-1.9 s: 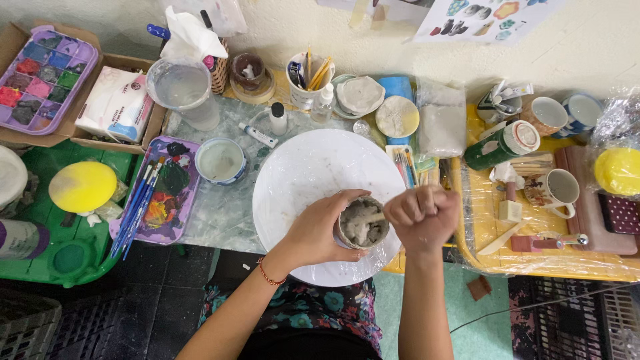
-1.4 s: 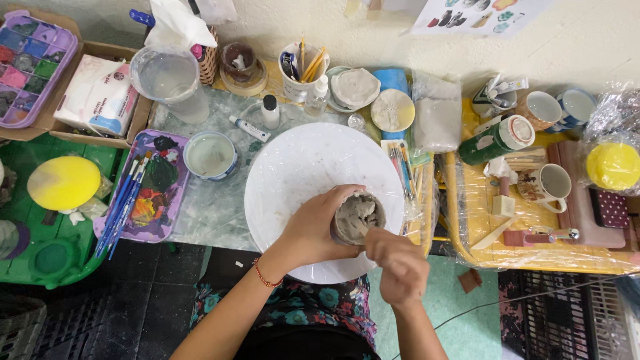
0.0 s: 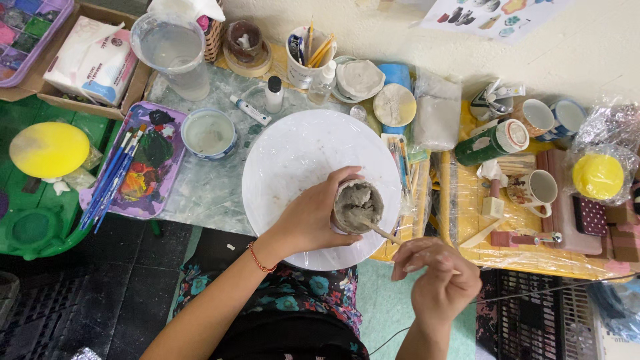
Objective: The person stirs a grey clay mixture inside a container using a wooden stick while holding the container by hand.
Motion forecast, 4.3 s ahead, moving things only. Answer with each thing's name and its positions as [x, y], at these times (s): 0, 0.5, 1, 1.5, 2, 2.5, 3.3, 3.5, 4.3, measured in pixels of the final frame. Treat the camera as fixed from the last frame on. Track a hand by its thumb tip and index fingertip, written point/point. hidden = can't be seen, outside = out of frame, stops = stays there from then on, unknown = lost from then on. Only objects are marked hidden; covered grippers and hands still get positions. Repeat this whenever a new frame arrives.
flat wooden stick: [388, 236] [388, 219] [376, 206] [370, 201] [378, 196] [373, 214] [366, 200] stops
left hand: [361, 244]/[355, 168] [360, 237]/[351, 175] stops
right hand: [444, 257]/[410, 266] [468, 221]/[429, 240] [426, 206]/[399, 229] [402, 200]/[394, 226] [418, 171]/[400, 204] [403, 219]/[402, 242] [390, 199]/[378, 215] [393, 190]/[387, 217] [389, 198]/[376, 213]

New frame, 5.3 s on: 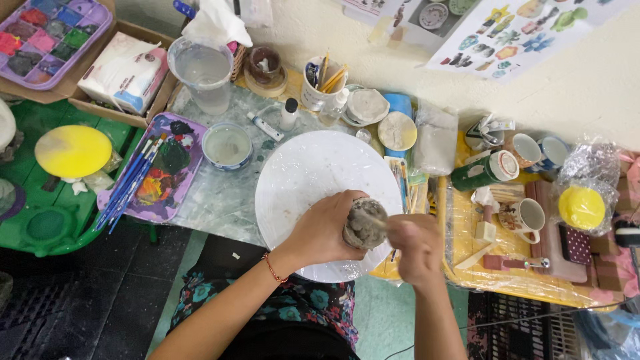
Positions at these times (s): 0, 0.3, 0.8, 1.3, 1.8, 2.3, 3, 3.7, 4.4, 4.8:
flat wooden stick: [377, 221] [377, 220] [391, 221] [377, 232] [368, 221] [373, 242] [369, 223] [389, 224] [369, 217] [368, 216]
right hand: [406, 221]/[396, 242] [411, 222]/[395, 241] [432, 215]/[410, 241] [422, 236]/[398, 252] [400, 216]/[377, 239] [414, 260]/[397, 274] [399, 231]/[390, 251] [448, 217]/[424, 243] [397, 218]/[383, 241] [396, 221]/[386, 242]

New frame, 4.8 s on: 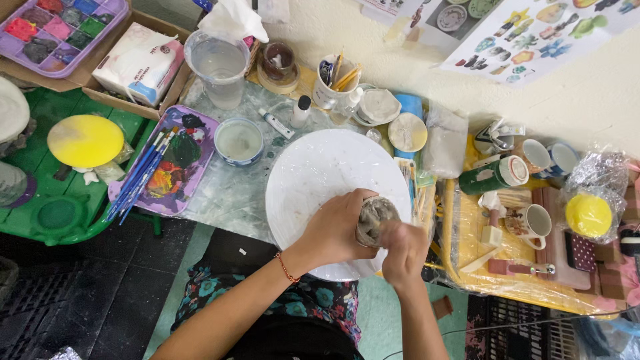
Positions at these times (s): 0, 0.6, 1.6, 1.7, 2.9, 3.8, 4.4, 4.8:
flat wooden stick: [378, 221] [380, 226] [381, 225] [385, 223] [397, 266] [399, 254] [410, 268] [398, 256]
right hand: [407, 228]/[395, 248] [417, 230]/[396, 249] [409, 220]/[386, 239] [421, 224]/[402, 246] [406, 294]/[411, 287] [412, 270]/[410, 261] [429, 295]/[433, 287] [413, 273]/[412, 270]

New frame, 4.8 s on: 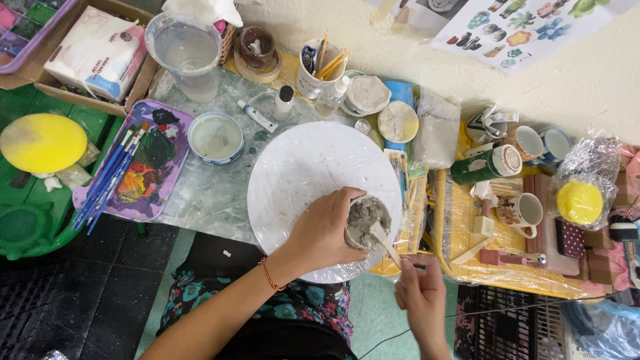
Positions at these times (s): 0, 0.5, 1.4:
small container of grey clay: [367, 222] [367, 224] [377, 238]
flat wooden stick: [390, 249] [410, 262] [403, 267]
left hand: [367, 251]/[360, 194] [366, 254]/[361, 195] [368, 265]/[385, 209]
right hand: [405, 265]/[404, 262] [434, 281]/[435, 278] [419, 276]/[420, 275]

